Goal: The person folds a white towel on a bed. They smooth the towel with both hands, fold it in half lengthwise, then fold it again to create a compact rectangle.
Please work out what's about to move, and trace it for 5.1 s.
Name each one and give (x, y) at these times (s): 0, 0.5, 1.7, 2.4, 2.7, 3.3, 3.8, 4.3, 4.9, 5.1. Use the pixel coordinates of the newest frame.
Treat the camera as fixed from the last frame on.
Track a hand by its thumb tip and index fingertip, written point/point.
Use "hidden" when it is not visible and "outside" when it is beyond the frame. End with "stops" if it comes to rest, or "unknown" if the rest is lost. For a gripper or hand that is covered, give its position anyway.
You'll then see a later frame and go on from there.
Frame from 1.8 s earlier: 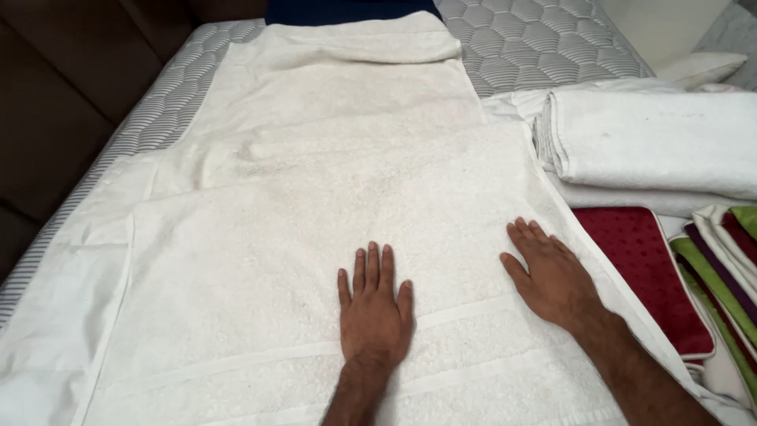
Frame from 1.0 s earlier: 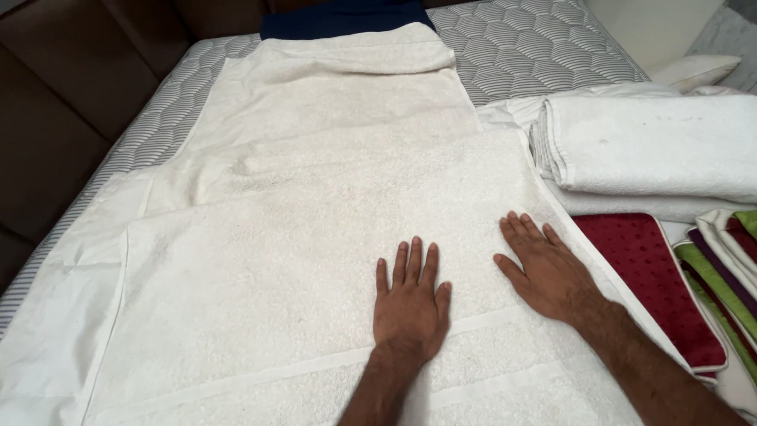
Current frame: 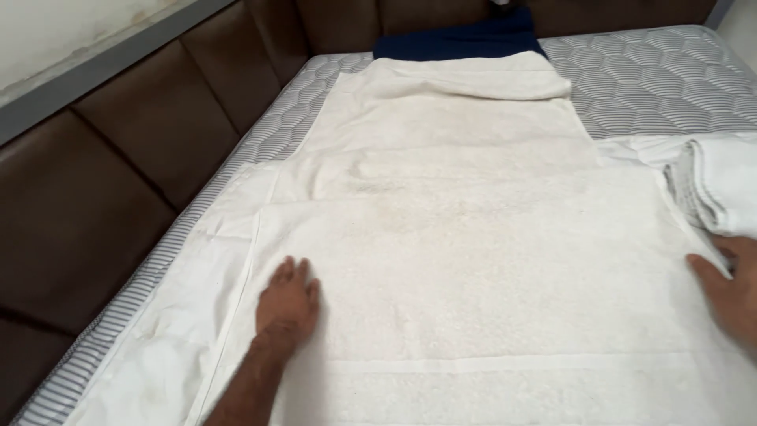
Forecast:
large white towel: (455, 219) (435, 207) (430, 296) (443, 288) (436, 312) stops
left hand: (315, 282)/(300, 260) (265, 246)/(251, 259) (189, 358)/(185, 377) (192, 414)/(179, 418) (221, 394)/(204, 354) (303, 391)/(286, 343) (342, 379)/(317, 337) (348, 398)/(323, 347) (400, 417)/(375, 357) (436, 421)/(405, 355)
right hand: (694, 257)/(724, 251) (688, 254)/(714, 257) (740, 366)/(743, 377) outside outside (614, 425)/(638, 365) (593, 417)/(622, 361) (586, 420)/(622, 369) (543, 422)/(561, 360) (537, 425)/(552, 360)

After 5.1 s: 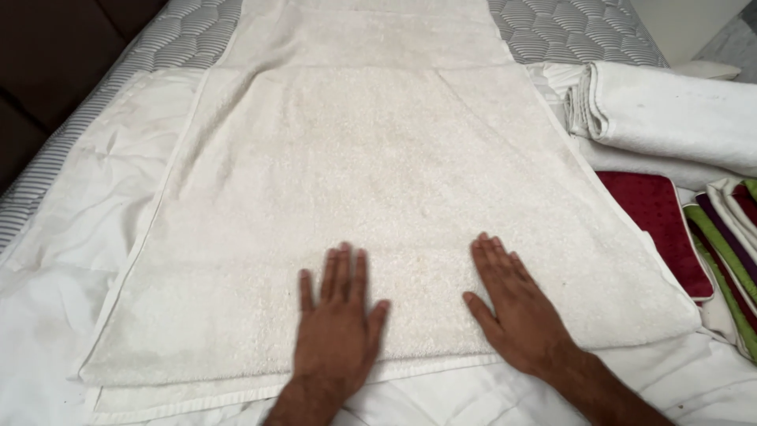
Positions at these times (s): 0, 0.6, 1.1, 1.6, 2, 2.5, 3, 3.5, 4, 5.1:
left hand: (383, 300)/(353, 250) (425, 328)/(398, 273) (427, 336)/(413, 280) (393, 309)/(378, 255) (324, 314)/(302, 261) (257, 283)/(224, 251) (258, 282)/(217, 247) (216, 275)/(169, 256) (261, 278)/(226, 241) (237, 284)/(205, 252)
right hand: (466, 295)/(479, 244) (457, 315)/(469, 262) (451, 328)/(458, 271) (476, 303)/(485, 252) (490, 305)/(515, 257) (532, 286)/(555, 247) (546, 273)/(575, 238) (569, 267)/(598, 228) (579, 258)/(607, 219) (564, 255)/(589, 220)

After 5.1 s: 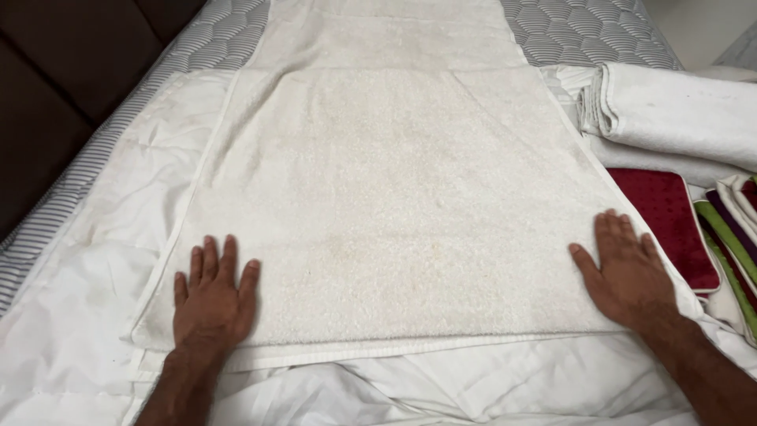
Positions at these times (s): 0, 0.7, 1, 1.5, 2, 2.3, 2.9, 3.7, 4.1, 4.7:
left hand: (258, 266)/(230, 236) (275, 256)/(243, 229) (246, 257)/(203, 238) (285, 256)/(252, 230) (295, 250)/(267, 218) (262, 260)/(236, 225) (236, 257)/(209, 226) (233, 257)/(209, 227) (280, 255)/(258, 222) (313, 279)/(303, 271)
right hand: (576, 249)/(603, 215) (560, 246)/(586, 211) (571, 240)/(605, 211) (526, 252)/(548, 216) (468, 256)/(485, 213) (479, 254)/(505, 214) (448, 255)/(469, 216) (360, 270)/(381, 225) (331, 271)/(355, 225) (355, 243)/(358, 224)

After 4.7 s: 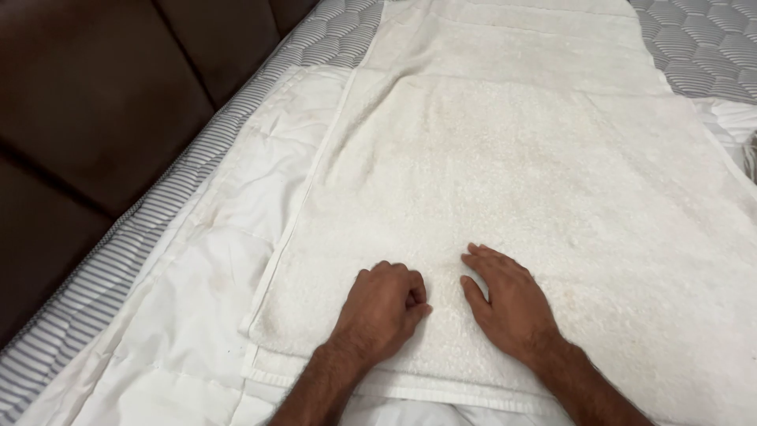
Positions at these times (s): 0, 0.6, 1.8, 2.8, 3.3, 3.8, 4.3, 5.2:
left hand: (428, 315)/(416, 303) (436, 261)/(441, 258) (431, 264)/(434, 260) (361, 250)/(333, 218) (377, 255)/(349, 222) (369, 254)/(340, 223) (373, 253)/(347, 221) (352, 252)/(323, 225)
right hand: (465, 281)/(467, 259) (466, 264)/(467, 260) (460, 274)/(460, 261) (455, 291)/(479, 251) (498, 293)/(518, 256) (573, 309)/(593, 273) (616, 318)/(628, 280) (661, 309)/(691, 281)

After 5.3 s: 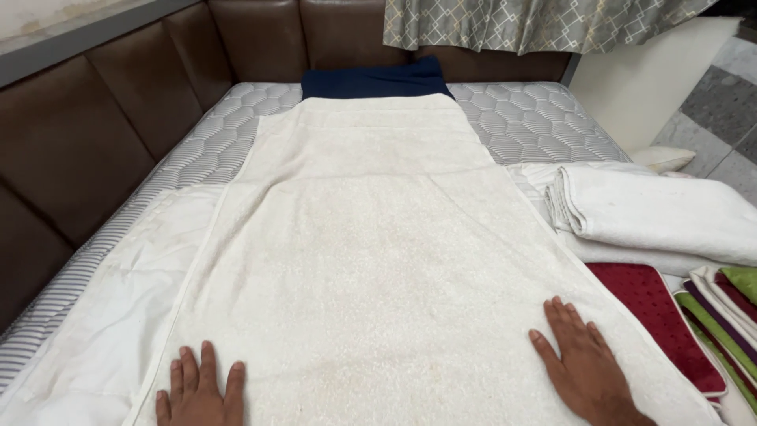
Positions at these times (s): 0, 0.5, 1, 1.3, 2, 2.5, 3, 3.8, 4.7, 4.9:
large white towel: (381, 260) (381, 260) (381, 260) (377, 259) (377, 266) (382, 261) (389, 295) (377, 328) stops
left hand: (240, 365)/(199, 345) (246, 366)/(216, 339) (233, 356)/(195, 336) (212, 332)/(175, 315) (168, 305)/(161, 329) (104, 328)/(100, 344) outside outside/(122, 404) outside/(133, 407) outside/(121, 415)
right hand: (534, 336)/(551, 305) (540, 325)/(555, 298) (553, 305)/(578, 284) (579, 275)/(599, 263) (580, 259)/(587, 263) (654, 260)/(650, 269) (698, 327)/(698, 334) (656, 362)/(678, 365) (573, 367)/(602, 327) (574, 366)/(604, 326)

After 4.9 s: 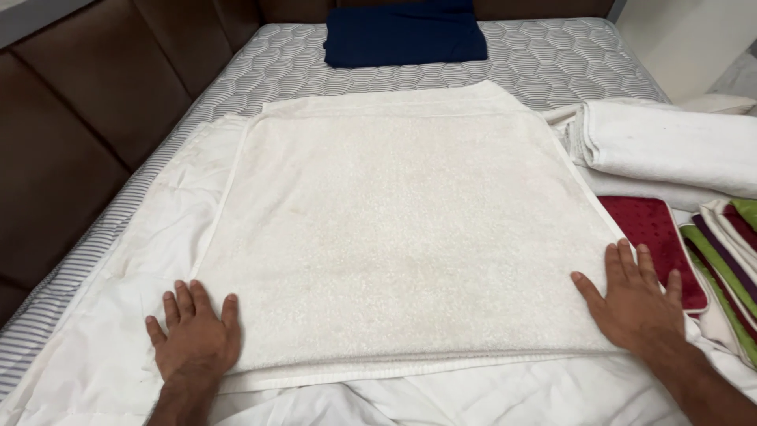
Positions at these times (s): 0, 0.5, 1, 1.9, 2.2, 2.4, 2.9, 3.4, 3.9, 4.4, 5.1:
left hand: (234, 300)/(193, 283) (266, 303)/(238, 276) (264, 305)/(227, 275) (332, 306)/(304, 262) (323, 304)/(296, 268) (324, 299)/(292, 270) (369, 305)/(349, 260) (415, 319)/(385, 269) (408, 319)/(386, 262) (425, 343)/(397, 284) (423, 343)/(397, 277)
right hand: (577, 278)/(614, 248) (565, 289)/(594, 255) (578, 293)/(617, 261) (520, 304)/(542, 265) (518, 307)/(540, 263) (518, 304)/(543, 268) (490, 311)/(509, 264) (478, 315)/(489, 264) (481, 318)/(497, 270) (454, 342)/(463, 286) (427, 333)/(432, 282)

